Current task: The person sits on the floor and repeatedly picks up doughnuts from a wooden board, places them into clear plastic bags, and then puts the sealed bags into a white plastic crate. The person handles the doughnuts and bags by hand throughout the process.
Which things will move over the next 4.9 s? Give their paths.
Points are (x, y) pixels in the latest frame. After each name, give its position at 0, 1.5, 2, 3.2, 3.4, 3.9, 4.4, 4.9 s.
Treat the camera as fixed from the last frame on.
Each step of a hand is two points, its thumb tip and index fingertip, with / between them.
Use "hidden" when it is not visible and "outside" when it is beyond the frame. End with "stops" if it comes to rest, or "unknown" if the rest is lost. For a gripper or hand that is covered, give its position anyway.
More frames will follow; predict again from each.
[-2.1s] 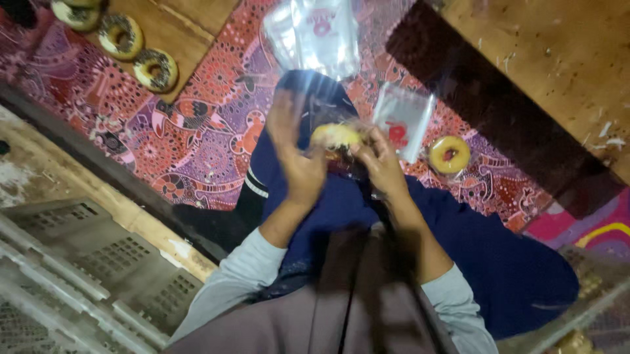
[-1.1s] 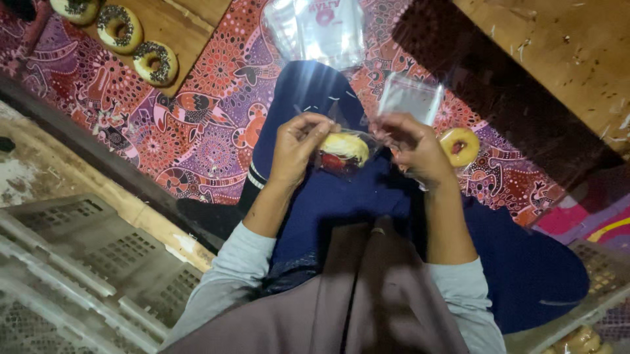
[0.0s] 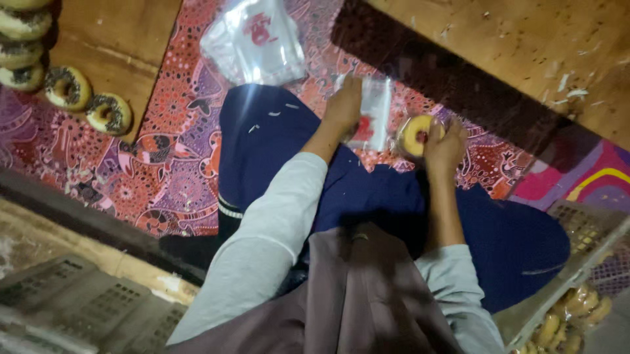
doughnut in clear bag: (420, 136) (413, 148) stops
chocolate and cream doughnut: hidden outside (456, 65) (444, 129) (438, 108) (439, 95) (335, 144) (274, 204)
clear bag with red logo: (364, 113) (405, 1) outside (401, 70) (426, 87) (442, 95) (335, 153) (265, 212)
left hand: (356, 104)/(359, 87) outside outside (370, 47)/(384, 39) (389, 51)/(395, 49) (445, 163)/(408, 118) (330, 171)/(325, 157) (261, 170)/(264, 160)
right hand: (443, 121)/(463, 115) outside (444, 98)/(499, 49) (419, 148)/(473, 104) (416, 140)/(478, 104) (427, 111)/(475, 76) (341, 162)/(339, 130) (267, 188)/(256, 176)

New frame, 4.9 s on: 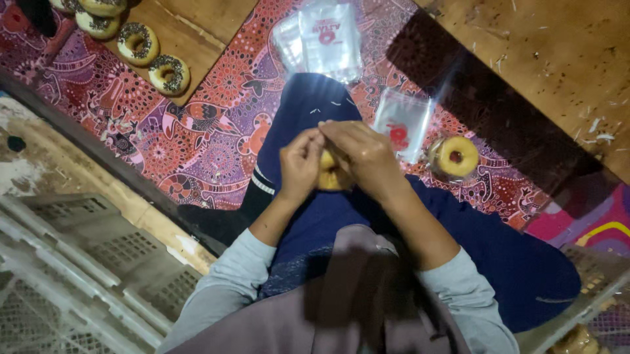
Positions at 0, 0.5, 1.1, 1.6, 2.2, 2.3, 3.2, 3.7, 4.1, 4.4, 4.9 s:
doughnut in clear bag: hidden hidden hidden hidden (410, 146) (419, 153) (460, 149) (506, 170) outside outside (616, 302)
doughnut in clear bag: (456, 156) (456, 156) (456, 156) (437, 148) (420, 141) (428, 147) (465, 150) (511, 167) outside outside (619, 310)
chocolate and cream doughnut: (332, 169) (345, 137) (338, 139) (463, 149) (429, 133) (436, 138) (487, 145) (513, 162) outside outside (618, 314)
clear bag with red logo: (332, 169) (345, 137) (338, 141) (461, 149) (429, 133) (436, 138) (489, 144) (513, 162) outside outside (618, 314)
left hand: (322, 137)/(326, 129) (335, 153)/(323, 130) (311, 139)/(310, 154) (437, 133)/(430, 127) (419, 114)/(414, 118) (416, 125)/(411, 127) (443, 136)/(446, 124) (481, 160)/(497, 130) (588, 236)/(588, 224) (627, 290)/outside (583, 265)/(590, 261)
right hand: (334, 149)/(329, 134) (358, 166)/(359, 137) (370, 133)/(375, 149) (475, 142)/(478, 141) (448, 135)/(448, 140) (456, 138)/(443, 138) (487, 160)/(483, 150) (533, 174)/(545, 159) outside (611, 311)/outside (592, 295)/outside

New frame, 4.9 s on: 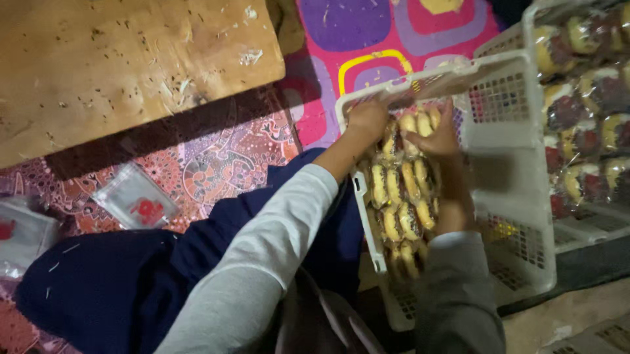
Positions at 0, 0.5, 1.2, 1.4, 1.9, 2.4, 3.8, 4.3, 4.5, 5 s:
doughnut in clear bag: (409, 126) (410, 122) (394, 132) stops
doughnut in clear bag: (423, 123) (421, 114) (406, 125) stops
chocolate and cream doughnut: hidden hidden hidden hidden hidden hidden (14, 168) outside (2, 246) (47, 346)
clear bag with red logo: (135, 199) (135, 199) (135, 199) (135, 199) (145, 203) (105, 211) (26, 153) outside outside (33, 346)
left hand: (382, 115)/(385, 103) (379, 117)/(377, 118) (254, 228)/(254, 227) (165, 213)/(161, 215) (158, 195)/(152, 190) (79, 189)/(58, 182) (13, 157)/(6, 137) (89, 200)/(73, 196) (99, 266)/(44, 257) (36, 335)/(43, 322)
right hand: (400, 135)/(449, 96) (398, 141)/(434, 101) (426, 120)/(417, 117) (298, 162)/(301, 144) (148, 178)/(144, 149) (81, 206)/(68, 185) (62, 189)/(36, 121) (62, 186)/(16, 154) (49, 229)/(33, 201) (35, 346)/(32, 340)

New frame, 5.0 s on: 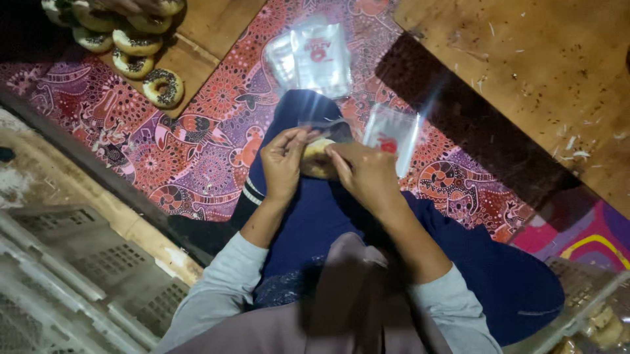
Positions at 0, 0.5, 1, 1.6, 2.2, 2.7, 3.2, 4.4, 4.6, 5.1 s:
chocolate and cream doughnut: (320, 157) (322, 153) (315, 169) (331, 152) (431, 172) stops
clear bag with red logo: (323, 149) (321, 151) (316, 165) (332, 153) (431, 172) stops
chocolate and cream doughnut: hidden hidden hidden hidden hidden hidden hidden (520, 76) (514, 79) (377, 148)
clear bag with red logo: (391, 138) (391, 138) (391, 138) (391, 138) (383, 140) (420, 128) (503, 116) (514, 75) (511, 79) (377, 147)
left hand: (303, 134)/(310, 131) (306, 135)/(314, 131) (280, 119)/(306, 121) (305, 151)/(302, 166) (386, 130)/(389, 126) (421, 93)/(424, 70) (498, 86)/(510, 70) (515, 89)/(513, 83) (504, 136)/(494, 101) (356, 141)/(360, 137)
right hand: (328, 153)/(330, 146) (378, 115)/(378, 87) (344, 154)/(332, 147) (353, 153)/(360, 168) (444, 156)/(459, 151) (453, 124)/(465, 112) (483, 131)/(498, 109) (502, 92)/(570, 64) (489, 100)/(551, 72) (383, 151)/(388, 136)

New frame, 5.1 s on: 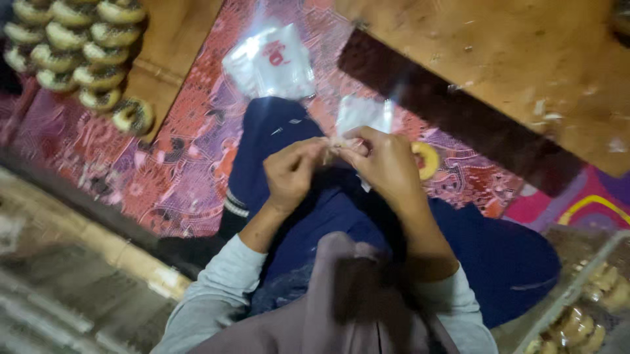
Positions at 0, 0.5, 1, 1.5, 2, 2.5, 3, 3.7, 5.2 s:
chocolate and cream doughnut: (423, 160) (423, 160) (423, 160) (423, 160) (423, 160) (428, 171) outside hidden hidden
clear bag with red logo: (423, 160) (423, 160) (423, 160) (423, 160) (423, 160) (428, 171) outside hidden hidden
chocolate and cream doughnut: (337, 152) (293, 179) (290, 185) (295, 165) (384, 162) (425, 165) outside hidden hidden
clear bag with red logo: (340, 149) (286, 181) (286, 178) (293, 166) (385, 162) (434, 165) outside hidden hidden
clear bag with red logo: (364, 116) (364, 116) (364, 116) (364, 116) (364, 116) (364, 116) (354, 123) (409, 115) (470, 45)
left hand: (315, 147)/(319, 143) (285, 165)/(290, 157) (244, 148)/(246, 130) (271, 168)/(269, 180) (358, 164)/(354, 168) (402, 155)/(400, 144) (345, 115)/(341, 113) (397, 135)/(396, 105) (450, 28)/(459, 14)
right hand: (345, 153)/(350, 137) (302, 148)/(292, 129) (314, 173)/(308, 161) (329, 158)/(334, 171) (411, 151)/(409, 150) (441, 174)/(435, 166) outside (411, 129)/(414, 121) (511, 99)/(568, 60)

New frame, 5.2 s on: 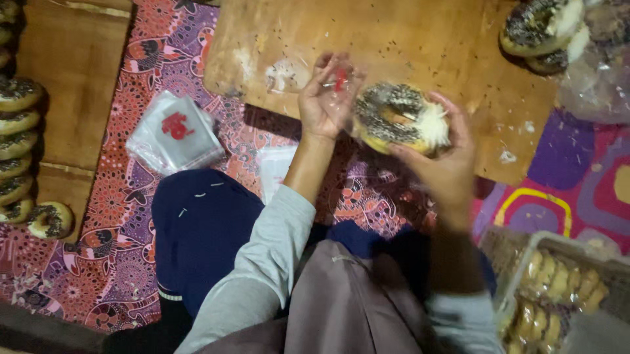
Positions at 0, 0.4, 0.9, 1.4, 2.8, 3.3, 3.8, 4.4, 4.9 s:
chocolate and cream doughnut: (400, 118) (364, 109) (288, 180) (159, 302) (170, 257) (320, 192) (322, 204) stops
clear bag with red logo: (340, 90) (358, 106) (280, 179) (158, 288) (169, 259) (319, 194) (322, 204) stops
clear bag with red logo: (276, 172) (276, 172) (276, 172) (276, 172) (276, 172) (276, 172) (282, 175) (244, 160) (233, 156)
left hand: (323, 70)/(328, 53) (374, 138)/(362, 115) (304, 224)/(290, 195) (154, 259)/(168, 251) (156, 270)/(168, 275) (280, 184)/(272, 174) (296, 174)/(284, 156) (278, 168)/(275, 157) (241, 142)/(242, 141)
right hand: (391, 141)/(433, 91) (350, 132)/(394, 95) (307, 188)/(315, 143) (163, 290)/(165, 284) (220, 236)/(230, 242) (340, 171)/(338, 166) (305, 160)/(308, 154) (371, 160)/(374, 156) (314, 163)/(322, 141)

